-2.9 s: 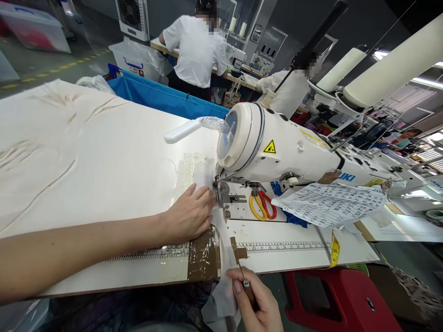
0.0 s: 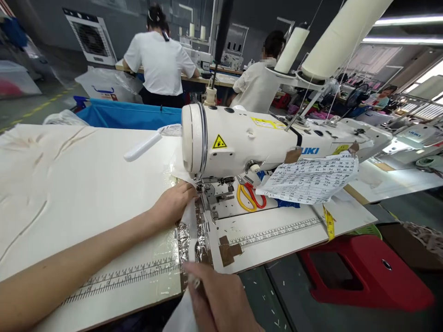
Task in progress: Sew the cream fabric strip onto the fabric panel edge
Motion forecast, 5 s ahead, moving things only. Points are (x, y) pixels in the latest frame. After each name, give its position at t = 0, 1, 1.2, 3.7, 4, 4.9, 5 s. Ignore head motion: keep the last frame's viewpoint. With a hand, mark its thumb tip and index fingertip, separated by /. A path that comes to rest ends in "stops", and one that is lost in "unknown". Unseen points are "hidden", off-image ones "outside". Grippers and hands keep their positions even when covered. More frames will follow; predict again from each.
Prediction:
wooden-handled awl: hidden (207, 215) (207, 215) (234, 278) (228, 263) (215, 236) (215, 235)
sheer white fabric panel: (190, 240) (198, 214) (198, 213) (209, 273) (206, 268) (199, 250) (199, 249)
cream fabric strip: (214, 244) hidden hidden (215, 241) (214, 236) (206, 221) (206, 221)
left hand: (194, 195)/(196, 198) (197, 195)/(197, 197) (198, 196)/(196, 196) (190, 206)/(202, 202) (191, 205)/(203, 204) (188, 206)/(200, 203) (190, 209)/(201, 206)

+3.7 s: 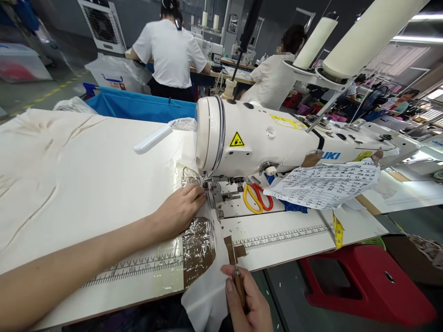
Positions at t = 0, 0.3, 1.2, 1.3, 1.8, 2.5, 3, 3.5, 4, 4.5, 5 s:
wooden-handled awl: (238, 279) (233, 264) (221, 236) (221, 235) (216, 232) (222, 226) (214, 213) (213, 213) (212, 212) stops
sheer white fabric panel: (213, 272) (210, 267) (204, 248) (204, 248) (198, 243) (200, 225) (198, 219) stops
cream fabric strip: (219, 240) (219, 235) (212, 219) (211, 219) hidden hidden hidden hidden hidden hidden hidden
left hand: (196, 203)/(208, 199) (197, 202)/(209, 202) (195, 203)/(206, 201) (196, 206)/(207, 204) (196, 205)/(205, 195) (203, 190)/(201, 195) (202, 188)/(202, 194) (203, 188)/(201, 194) (204, 188)/(202, 193) (205, 188)/(202, 193) (195, 191)/(200, 191)
right hand: (227, 274)/(221, 268) (228, 266)/(219, 258) (220, 236)/(211, 230) (220, 235)/(210, 230) (215, 235)/(207, 226) (222, 228)/(219, 216) (219, 221)/(212, 209) (217, 219)/(211, 208) stops

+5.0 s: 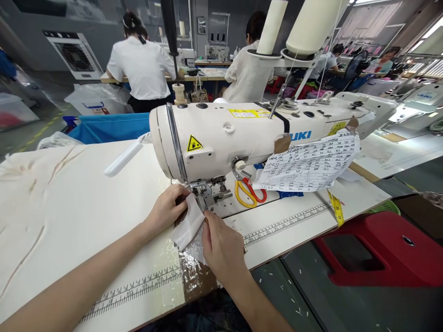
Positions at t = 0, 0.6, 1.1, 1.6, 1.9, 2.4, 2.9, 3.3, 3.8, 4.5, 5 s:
wooden-handled awl: (206, 214) (207, 221) (219, 271) (217, 260) (214, 251) (207, 244) (202, 235) (206, 244) (237, 240) (241, 240) (243, 241)
sheer white fabric panel: (190, 224) (191, 229) (199, 254) (200, 254) (200, 253) (198, 241) (191, 222) (189, 225) (186, 205) (179, 194) (177, 189)
left hand: (184, 200)/(189, 199) (189, 202)/(193, 206) (193, 221)/(200, 207) (193, 220)/(199, 203) (194, 224)/(200, 206) (195, 231)/(203, 213) (191, 219)/(198, 204) (186, 213)/(196, 204) (198, 228)/(201, 212) stops
right hand: (207, 224)/(203, 213) (211, 229)/(208, 216) (227, 284)/(214, 267) (224, 267)/(212, 256) (222, 256)/(210, 247) (218, 253)/(206, 245) (212, 241)/(200, 234) (208, 248)/(198, 246) (230, 242)/(226, 242) (232, 241)/(229, 236) (232, 242)/(231, 232)

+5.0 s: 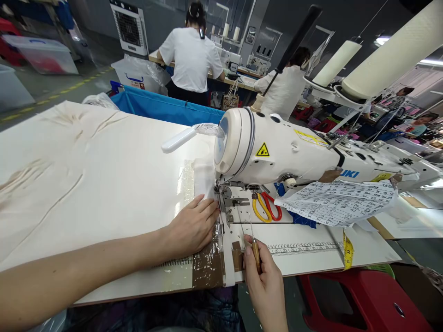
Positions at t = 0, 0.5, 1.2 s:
wooden-handled awl: (255, 250) (237, 251) hidden
sheer white fabric panel: (204, 181) (205, 174) (205, 167)
cream fabric strip: (228, 255) (224, 241) (219, 211)
left hand: (215, 226)/(220, 210) (214, 215)/(217, 202) (208, 209)/(216, 198)
right hand: (246, 247)/(243, 238) (230, 244)/(222, 235) (218, 226)/(212, 216)

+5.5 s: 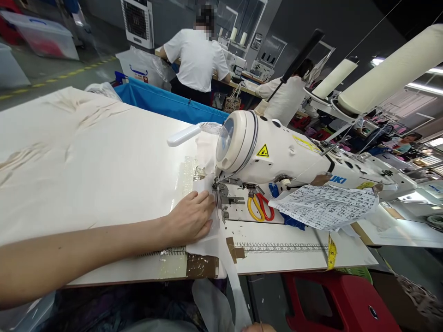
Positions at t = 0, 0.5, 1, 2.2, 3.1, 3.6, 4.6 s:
wooden-handled awl: hidden hidden hidden (231, 266) (236, 267) (225, 271) (221, 215)
sheer white fabric panel: (208, 238) (212, 226) (221, 239) (210, 242) (216, 235) (204, 243) (210, 212)
cream fabric strip: hidden hidden hidden (223, 238) (223, 239) (233, 236) hidden
left hand: (212, 219)/(214, 207) (212, 218)/(214, 207) (211, 217)/(213, 207) (209, 206)/(215, 195) (209, 212)/(215, 201) (208, 194)/(208, 199) (214, 191)/(211, 195)

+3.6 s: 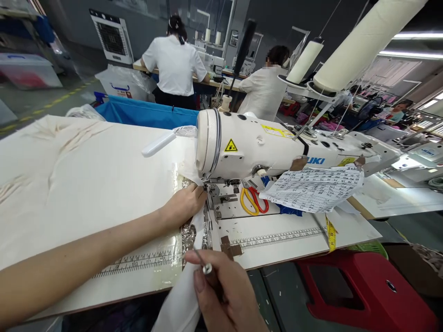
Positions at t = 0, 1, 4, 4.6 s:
wooden-handled awl: (209, 272) (212, 216) hidden (228, 253)
sheer white fabric panel: (195, 247) (201, 215) (208, 271) (207, 262)
left hand: (198, 197)/(200, 202) (202, 194)/(200, 198) (195, 206)/(207, 200) (194, 201)/(206, 199)
right hand: (197, 275)/(186, 254) (215, 223)/(210, 211) unknown

